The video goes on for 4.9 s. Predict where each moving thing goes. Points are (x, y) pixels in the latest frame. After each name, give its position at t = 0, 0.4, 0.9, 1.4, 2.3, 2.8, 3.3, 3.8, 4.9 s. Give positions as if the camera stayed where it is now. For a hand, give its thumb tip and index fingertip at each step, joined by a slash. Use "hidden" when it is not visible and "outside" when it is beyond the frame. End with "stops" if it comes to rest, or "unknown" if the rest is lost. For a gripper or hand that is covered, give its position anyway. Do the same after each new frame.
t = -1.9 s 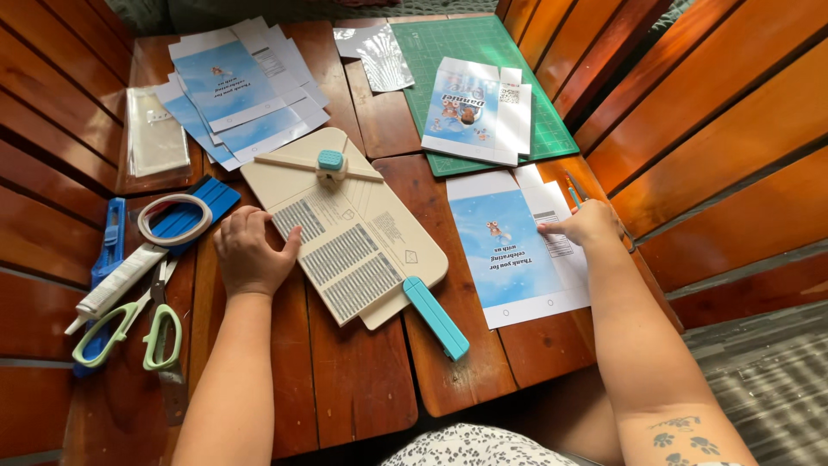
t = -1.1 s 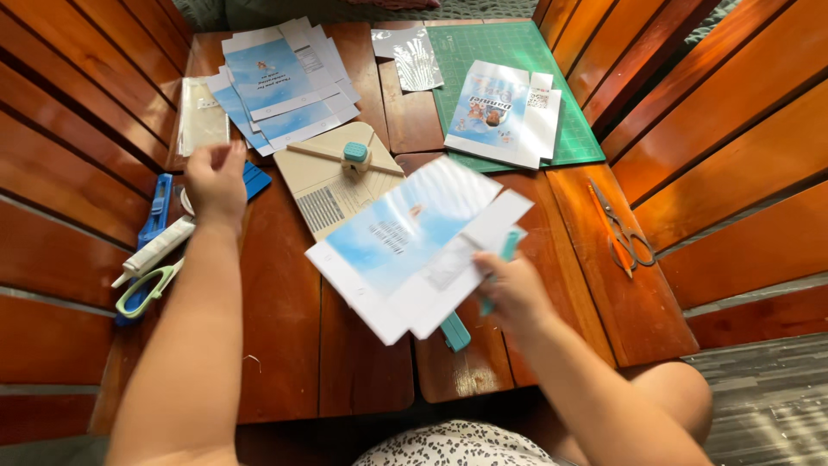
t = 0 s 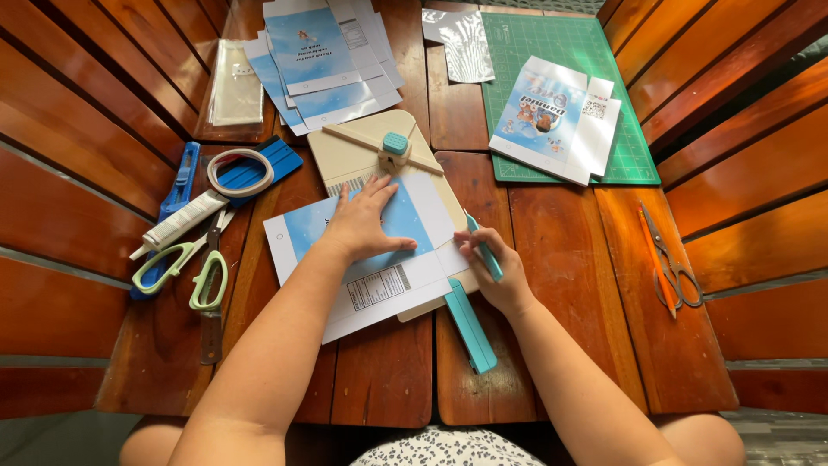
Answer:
teal scoring stylus: (484, 249) (479, 250) (480, 250) (479, 251) (480, 251) (499, 200) (427, 176) (423, 175) (455, 241)
right hand: (457, 249)/(466, 245) (449, 260)/(468, 252) (451, 259)/(469, 253) (450, 260)/(469, 252) (449, 260)/(470, 252) (503, 191)/(479, 180) (416, 167)/(412, 171) (413, 168)/(409, 170) (446, 236)/(439, 238)

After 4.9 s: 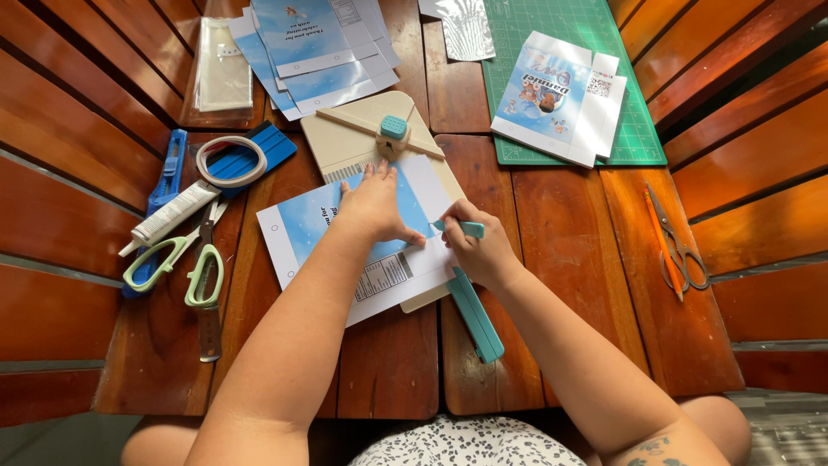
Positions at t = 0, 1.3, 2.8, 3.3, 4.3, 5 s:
blue and white thank-you box template: (364, 241) (385, 250) (369, 250) stops
teal scoring stylus: (459, 228) (498, 235) (473, 233) (473, 233) (474, 233) (436, 165)
left hand: (427, 243)/(392, 170) (449, 244)/(410, 181) (418, 218)/(388, 159) stops
right hand: (450, 223)/(442, 225) (473, 234)/(484, 235) (448, 242)/(461, 231) (449, 241)/(462, 230) (448, 241)/(461, 231) (424, 159)/(416, 149)

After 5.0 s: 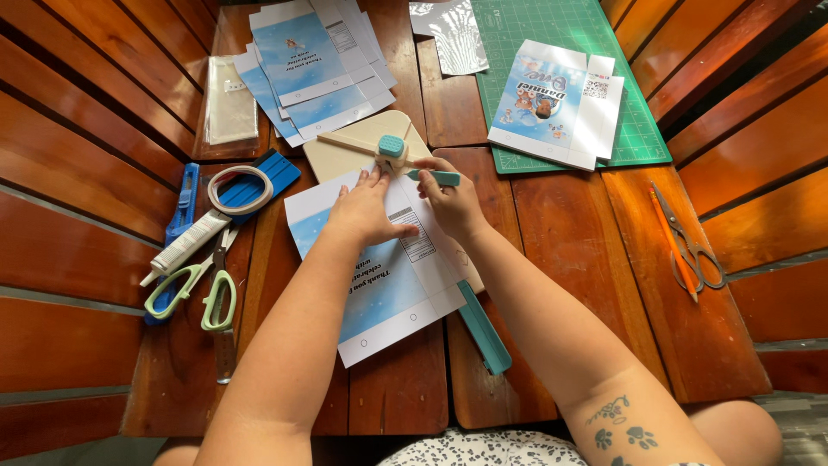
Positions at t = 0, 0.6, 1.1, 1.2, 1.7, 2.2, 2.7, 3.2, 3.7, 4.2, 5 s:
blue and white thank-you box template: (375, 263) (374, 264) (375, 264) (374, 263) (375, 261) (375, 260) (409, 265) (416, 277) (413, 272) stops
teal scoring stylus: (435, 177) (422, 177) (423, 178) (425, 182) (469, 249) (498, 290) (485, 245) (494, 244) stops
left hand: (421, 233)/(387, 174) (423, 233)/(388, 174) (423, 232)/(388, 174) (423, 232)/(388, 174) (422, 230)/(389, 173) (423, 229)/(389, 172) (449, 223)/(411, 175) (431, 240)/(399, 186) (424, 242)/(390, 189) (422, 240)/(390, 186) (423, 240)/(396, 194)
right hand: (423, 172)/(414, 163) (412, 171)/(406, 169) (414, 172)/(408, 174) (416, 178)/(409, 179) (456, 247)/(449, 246) (485, 284)/(476, 286) (456, 251)/(470, 245) (462, 267)/(481, 247) (458, 262)/(477, 243) stops

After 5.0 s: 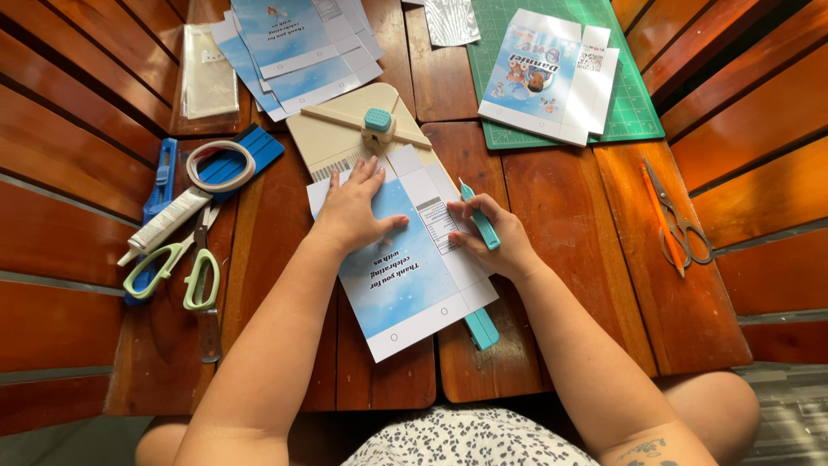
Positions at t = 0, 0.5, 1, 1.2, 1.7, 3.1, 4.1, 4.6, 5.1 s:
teal scoring stylus: (480, 217) (480, 217) (480, 217) (480, 218) (481, 218) (430, 173) (489, 277) (519, 319) (548, 264)
left hand: (412, 218)/(384, 171) (417, 227)/(383, 171) (418, 227)/(383, 171) (417, 227)/(383, 171) (417, 226)/(383, 170) (419, 233)/(382, 172) (420, 230)/(382, 172) (423, 235)/(380, 174) (454, 273)/(472, 217)
right hand: (447, 237)/(468, 221) (448, 236)/(468, 221) (450, 235)/(468, 220) (449, 235)/(468, 221) (450, 235)/(469, 220) (419, 162)/(410, 172) (473, 265)/(464, 274) (500, 304)/(490, 316) (528, 249)/(514, 243)

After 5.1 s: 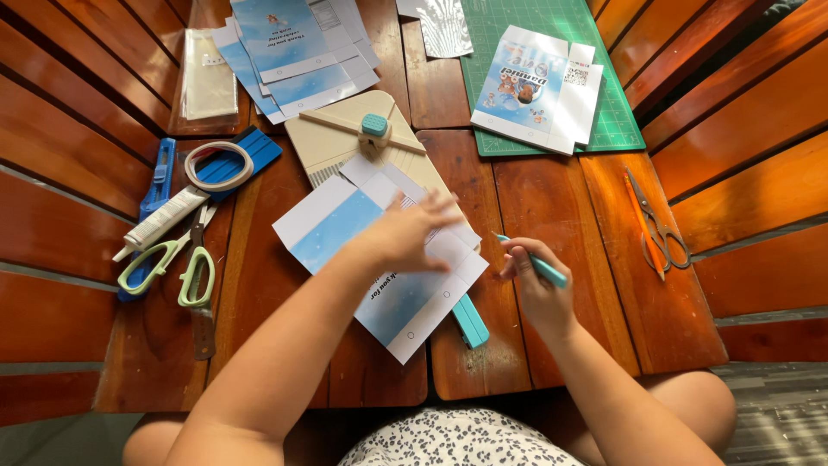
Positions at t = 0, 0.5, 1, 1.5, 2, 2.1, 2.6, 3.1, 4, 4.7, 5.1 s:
blue and white thank-you box template: (382, 252) (347, 236) (339, 229) stops
teal scoring stylus: (534, 263) (461, 234) (451, 211) (451, 210) (452, 211) (452, 211) (453, 211) (422, 147) (401, 152) (414, 178) (446, 229)
left hand: (445, 272)/(463, 219) (411, 202)/(377, 172) (397, 201)/(367, 160) stops
right hand: (516, 248)/(503, 243) (434, 247)/(450, 234) (427, 226)/(439, 209) (427, 226)/(440, 209) (429, 225)/(442, 211) (428, 226)/(441, 211) (426, 225)/(439, 209) (412, 141)/(401, 138) (392, 149)/(384, 148) (404, 174)/(400, 176) (434, 225)/(425, 225)

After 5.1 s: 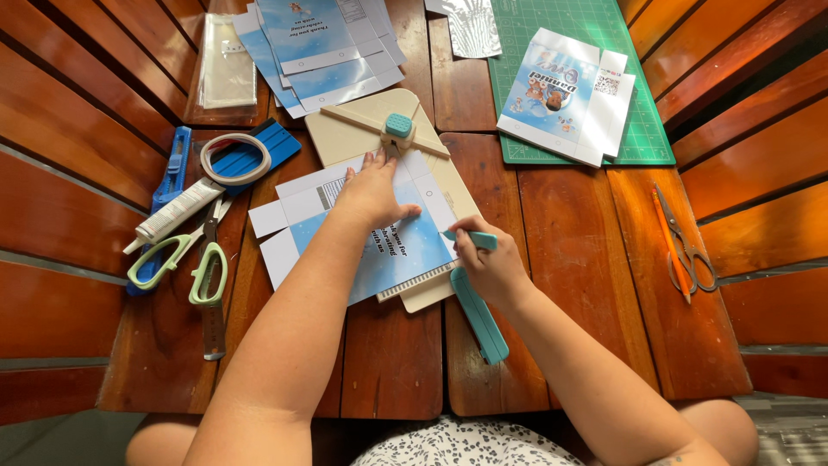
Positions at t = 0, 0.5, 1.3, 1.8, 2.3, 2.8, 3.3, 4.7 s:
blue and white thank-you box template: (358, 230) (359, 231) (367, 245) (396, 262) (433, 292) (441, 255) (434, 254) (448, 261)
teal scoring stylus: (472, 238) (495, 274) (490, 248) (506, 178) (524, 179) (559, 185) (561, 202) (565, 226)
left hand: (421, 210)/(392, 160) (422, 208)/(392, 160) (322, 215)/(280, 183) (350, 225)/(349, 216) (384, 259)/(383, 249) (325, 217)/(350, 220) (375, 238)/(364, 233) (369, 234)/(366, 223)
right hand: (460, 234)/(450, 233) (482, 268)/(469, 269) (460, 259)/(484, 249) (459, 197)/(489, 176) (478, 211)/(509, 179) (506, 197)/(541, 181) (511, 208)/(548, 195) (518, 232)/(540, 213)

